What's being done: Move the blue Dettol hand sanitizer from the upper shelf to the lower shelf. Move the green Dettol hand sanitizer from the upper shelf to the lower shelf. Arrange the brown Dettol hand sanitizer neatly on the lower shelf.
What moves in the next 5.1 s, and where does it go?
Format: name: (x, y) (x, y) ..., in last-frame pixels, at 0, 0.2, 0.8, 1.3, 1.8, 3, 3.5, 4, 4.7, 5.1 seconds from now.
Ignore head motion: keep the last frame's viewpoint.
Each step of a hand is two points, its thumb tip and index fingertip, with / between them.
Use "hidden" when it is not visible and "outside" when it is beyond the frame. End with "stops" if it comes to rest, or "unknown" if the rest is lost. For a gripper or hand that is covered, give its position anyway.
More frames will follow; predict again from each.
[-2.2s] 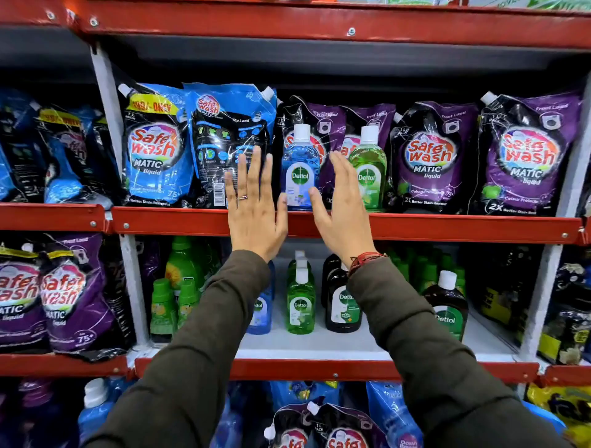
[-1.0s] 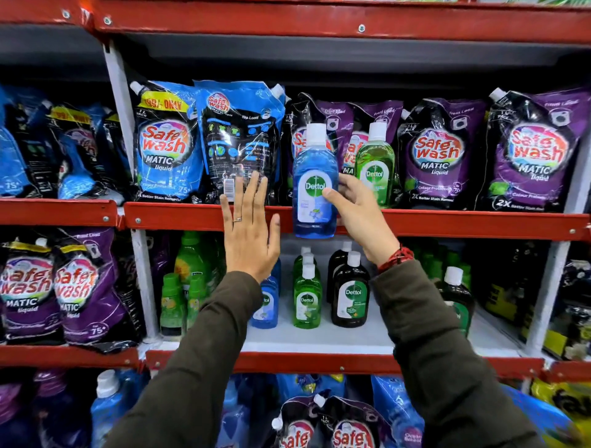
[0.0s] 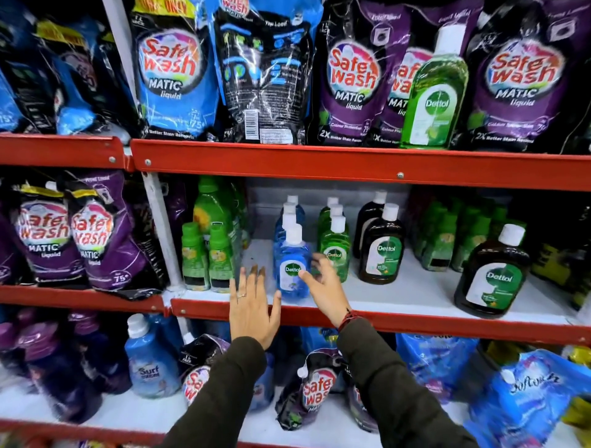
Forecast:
green Dettol bottle: (436, 96) (436, 96) (436, 96) (436, 96) (436, 96) (439, 88) (395, 203) (351, 268) (339, 269) (340, 269)
left hand: (276, 293)/(259, 277) (276, 292)/(258, 276) (277, 291)/(259, 274) (296, 282)/(276, 252) (364, 185)/(339, 142) (364, 176)/(345, 131) (343, 269)/(327, 233) (338, 299)/(319, 269) stops
right hand: (301, 273)/(305, 258) (295, 272)/(299, 259) (294, 271)/(299, 256) (331, 262)/(329, 249) (419, 168)/(427, 146) (456, 94)/(465, 73) (406, 215)/(412, 191) (359, 275)/(365, 257) (347, 277)/(351, 261) (413, 266)/(420, 255)

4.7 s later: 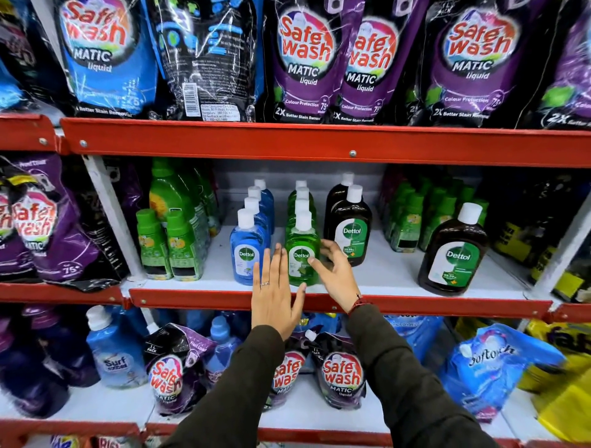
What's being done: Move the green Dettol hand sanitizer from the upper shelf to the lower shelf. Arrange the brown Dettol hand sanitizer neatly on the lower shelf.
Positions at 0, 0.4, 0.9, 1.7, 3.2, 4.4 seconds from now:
brown Dettol bottle: (454, 253) (454, 253) (457, 254) (381, 245) (359, 247) (355, 247)
left hand: (301, 283)/(280, 251) (301, 283)/(280, 252) (300, 282)/(279, 252) (301, 283)/(280, 251) (359, 257)/(329, 238) (288, 247)/(285, 231)
right hand: (311, 260)/(315, 244) (373, 247)/(379, 236) (444, 257)/(469, 252) (379, 254)/(386, 238) (376, 250)/(366, 245) (312, 254)/(312, 243)

